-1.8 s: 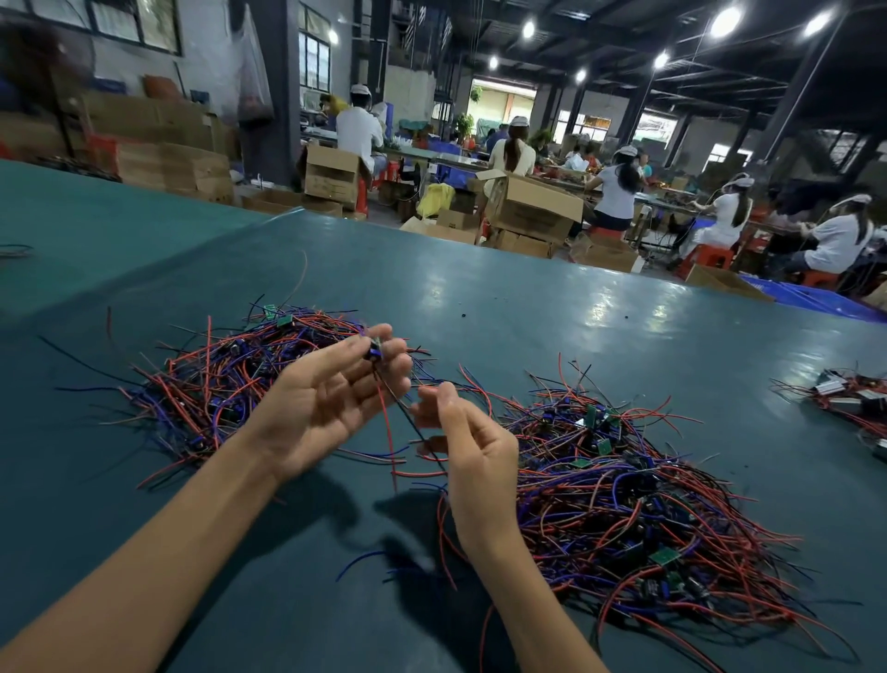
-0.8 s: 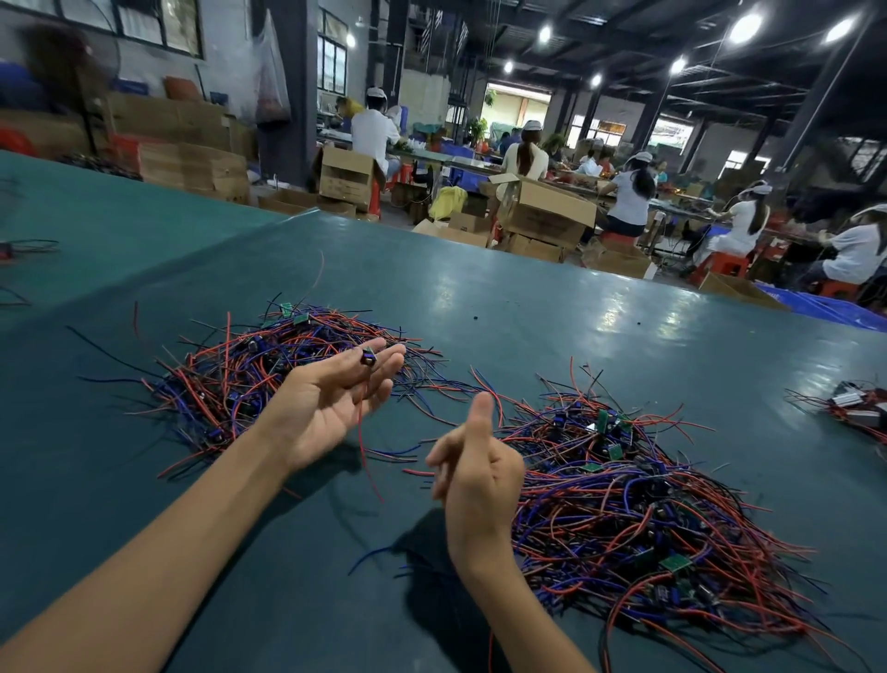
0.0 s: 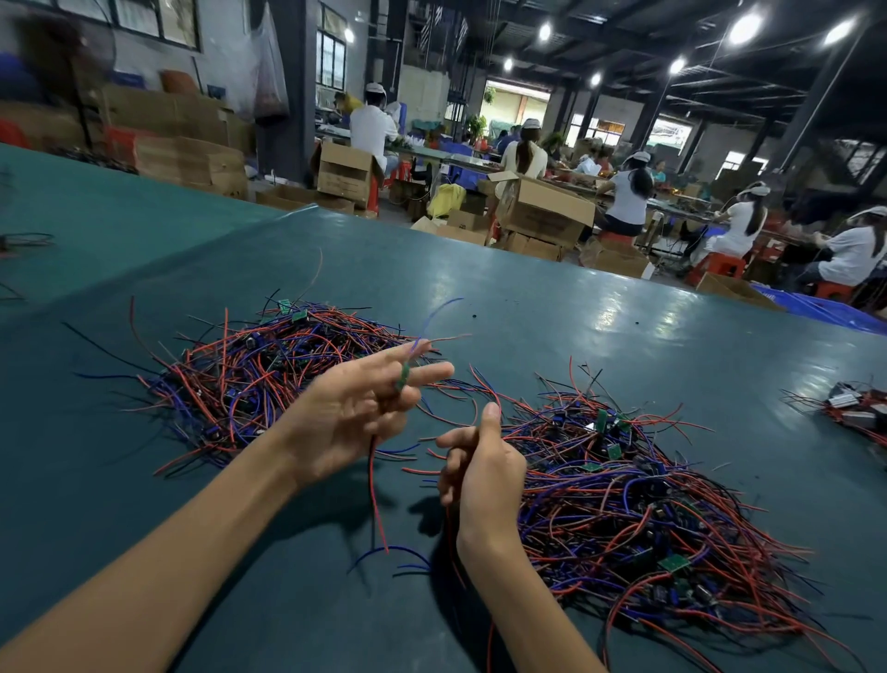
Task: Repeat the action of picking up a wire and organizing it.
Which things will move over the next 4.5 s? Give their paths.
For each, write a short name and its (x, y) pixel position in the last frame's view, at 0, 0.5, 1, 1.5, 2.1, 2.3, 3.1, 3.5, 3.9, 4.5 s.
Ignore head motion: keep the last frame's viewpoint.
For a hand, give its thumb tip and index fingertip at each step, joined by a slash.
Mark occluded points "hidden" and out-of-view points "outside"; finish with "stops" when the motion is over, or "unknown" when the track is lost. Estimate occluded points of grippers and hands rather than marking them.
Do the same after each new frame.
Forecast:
small circuit board with red and blue wires: (402, 375) (427, 427) (510, 412) (662, 421) hidden hidden hidden hidden hidden hidden
left hand: (410, 373)/(431, 354) (437, 431)/(461, 350) (438, 410)/(447, 389) (444, 434)/(445, 425) (348, 417)/(339, 403) (348, 407)/(351, 406) (465, 438)/(486, 407) (436, 423)/(437, 406) (435, 421)/(437, 391) (430, 412)/(431, 439)
right hand: (489, 401)/(436, 446) (438, 398)/(421, 432) (536, 397)/(530, 403) (705, 420)/(700, 421) (697, 404)/(728, 375) (440, 409)/(437, 408) (431, 474)/(418, 481) (469, 410)/(457, 411) (482, 397)/(471, 391) (451, 409)/(438, 417)

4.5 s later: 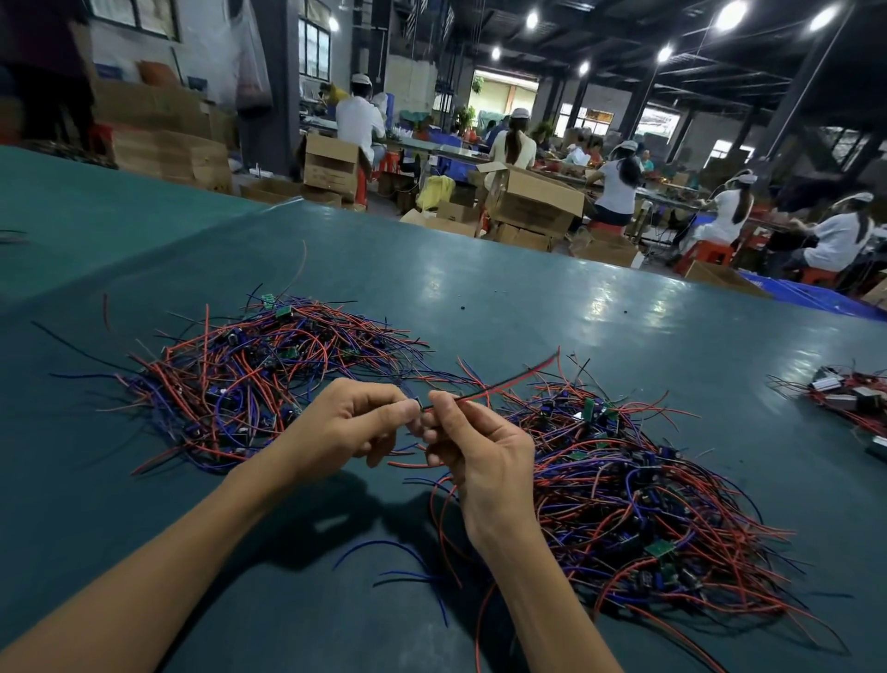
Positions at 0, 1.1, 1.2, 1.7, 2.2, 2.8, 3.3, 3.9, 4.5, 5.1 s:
small circuit board with red and blue wires: (420, 409) (418, 379) (424, 390) (367, 357) (411, 385) (454, 409) (470, 369) hidden hidden hidden
small circuit board with red and blue wires: hidden hidden hidden hidden hidden hidden hidden hidden (344, 362) (404, 404)
left hand: (414, 403)/(417, 431) (407, 362)/(437, 377) (417, 372)/(443, 391) (363, 340)/(389, 355) (415, 394)/(413, 365) (426, 408)/(443, 370) (380, 356)/(395, 379) (312, 395)/(304, 392) (367, 373)/(359, 349) (407, 408)/(411, 387)
right hand: (436, 400)/(423, 408) (406, 406)/(391, 409) (406, 411)/(387, 419) (393, 415)/(371, 455) (433, 409)/(421, 400) (456, 398)/(448, 401) (498, 372)/(485, 363) unknown

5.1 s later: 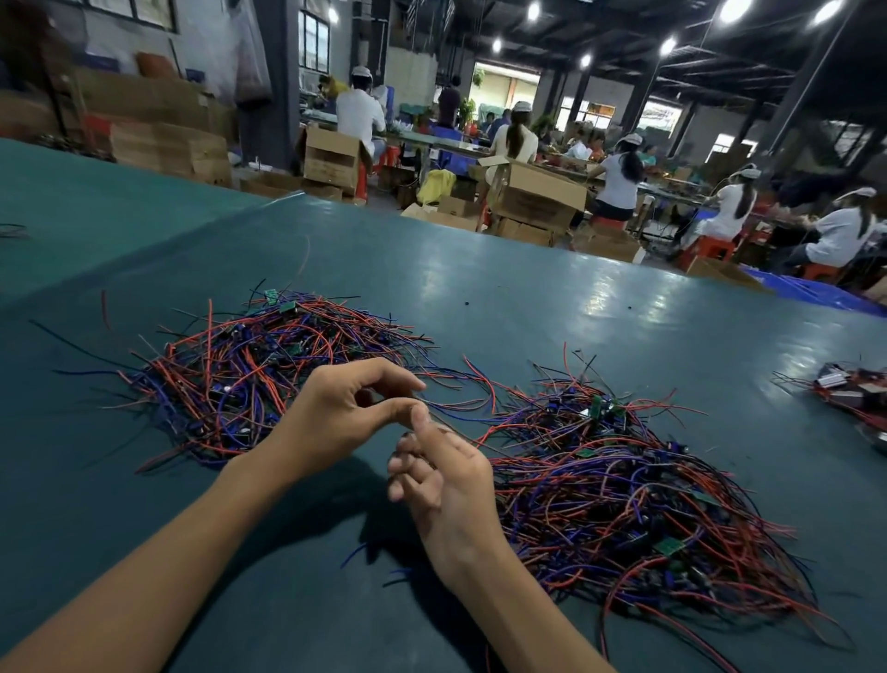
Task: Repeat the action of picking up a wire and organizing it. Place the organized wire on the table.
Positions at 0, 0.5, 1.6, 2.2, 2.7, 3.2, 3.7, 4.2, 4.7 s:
small circuit board with red and blue wires: (414, 401) (427, 420) (421, 362) (372, 343) (382, 344) (419, 382) (447, 392) (699, 466) hidden
left hand: (418, 405)/(421, 384) (417, 429)/(419, 414) (418, 368)/(430, 362) (370, 349)/(384, 346) (377, 339)/(418, 348) (427, 397)/(420, 361) (418, 397)/(439, 365) (405, 390)/(410, 372) (294, 385)/(281, 366)
right hand: (401, 415)/(395, 427) (443, 408)/(431, 426) (414, 409)/(394, 434) (441, 416)/(408, 473) (472, 403)/(424, 455) (466, 400)/(439, 407) (516, 350)/(490, 354) (729, 431)/(725, 439) (722, 385)/(722, 367)

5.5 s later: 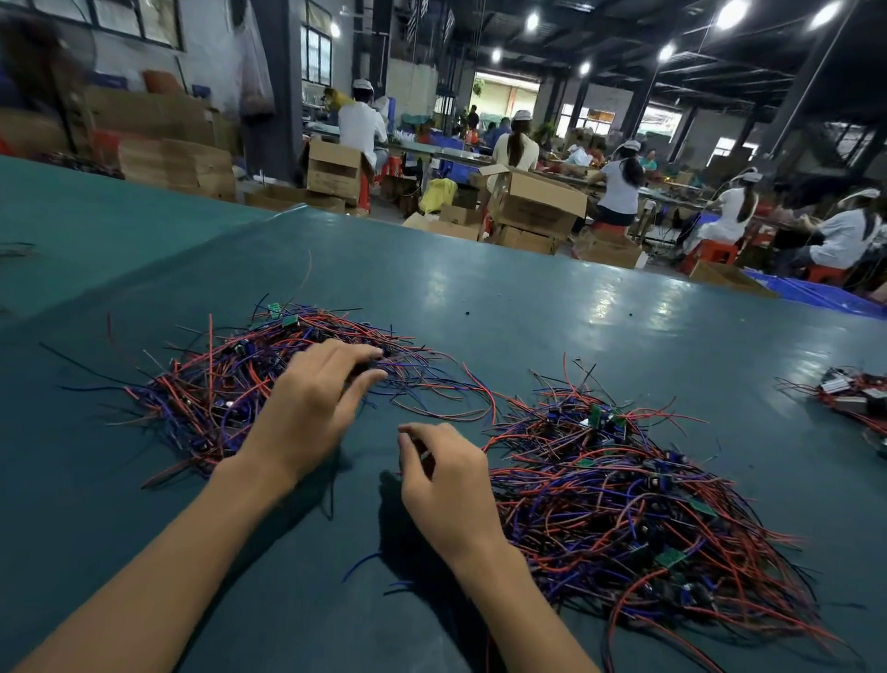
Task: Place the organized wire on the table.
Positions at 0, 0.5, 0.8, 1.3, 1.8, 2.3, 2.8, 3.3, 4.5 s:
small circuit board with red and blue wires: (377, 365) (431, 419) (432, 449) (410, 436) (408, 400) (362, 367) (376, 356) (407, 366) (461, 383)
left hand: (377, 377)/(375, 354) (425, 422)/(437, 412) (434, 462)/(433, 456) (409, 454)/(411, 444) (411, 393)/(408, 397) (364, 359)/(360, 366) (376, 353)/(414, 356) (404, 372)/(410, 356) (385, 379)/(393, 370)
right hand: (407, 435)/(403, 427) (436, 405)/(429, 395) (457, 399)/(444, 416) (475, 387)/(462, 399) (398, 432)/(380, 455) (384, 437)/(382, 510) (431, 411)/(405, 473) (435, 414)/(407, 458) (503, 388)/(498, 377)

